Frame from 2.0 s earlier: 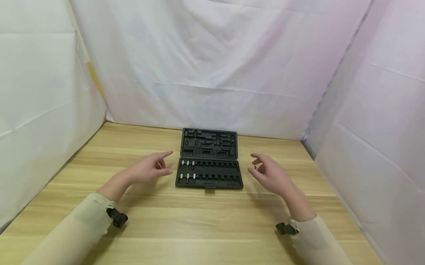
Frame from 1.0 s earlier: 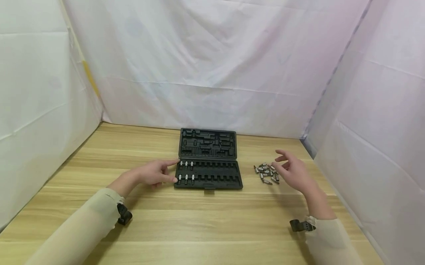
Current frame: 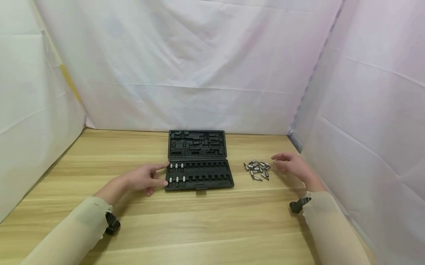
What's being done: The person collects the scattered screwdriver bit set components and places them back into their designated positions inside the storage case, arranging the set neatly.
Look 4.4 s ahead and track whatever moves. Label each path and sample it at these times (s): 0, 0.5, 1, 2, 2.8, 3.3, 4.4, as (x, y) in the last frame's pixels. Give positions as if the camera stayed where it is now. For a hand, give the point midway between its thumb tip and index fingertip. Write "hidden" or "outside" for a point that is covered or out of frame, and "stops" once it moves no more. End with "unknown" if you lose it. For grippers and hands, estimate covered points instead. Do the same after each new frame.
silver screwdriver bit socket: (266, 164) (266, 164) (266, 163) (268, 161) (247, 150) (232, 150) (210, 150)
right hand: (275, 161) (271, 163) (270, 164) (273, 163) (250, 151) (235, 149) (211, 150)

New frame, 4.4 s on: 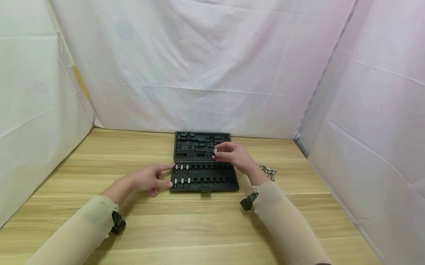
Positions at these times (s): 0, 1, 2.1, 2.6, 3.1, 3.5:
silver screwdriver bit socket: (215, 152) (197, 161) (193, 167) stops
right hand: (216, 152) (196, 161) (193, 164) stops

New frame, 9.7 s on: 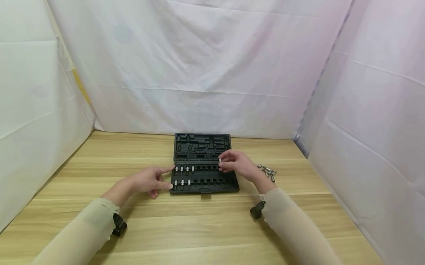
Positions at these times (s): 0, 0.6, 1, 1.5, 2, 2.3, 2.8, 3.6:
silver screwdriver bit socket: (220, 162) (210, 162) (203, 164) (199, 167) (199, 168) stops
right hand: (220, 162) (209, 162) (203, 164) (198, 167) (198, 167) (198, 168) (197, 164) (197, 165)

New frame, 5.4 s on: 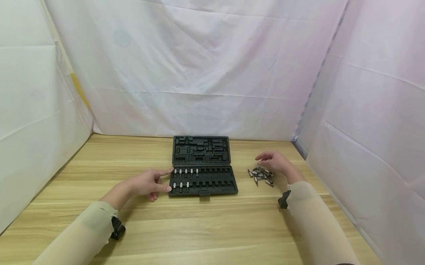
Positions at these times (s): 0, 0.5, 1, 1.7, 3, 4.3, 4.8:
silver screwdriver bit socket: (259, 168) (258, 167) (257, 166) (249, 157) (225, 157) (202, 170) (202, 170)
right hand: (258, 162) (260, 167) (259, 167) (252, 158) (224, 157) (202, 169) (202, 164)

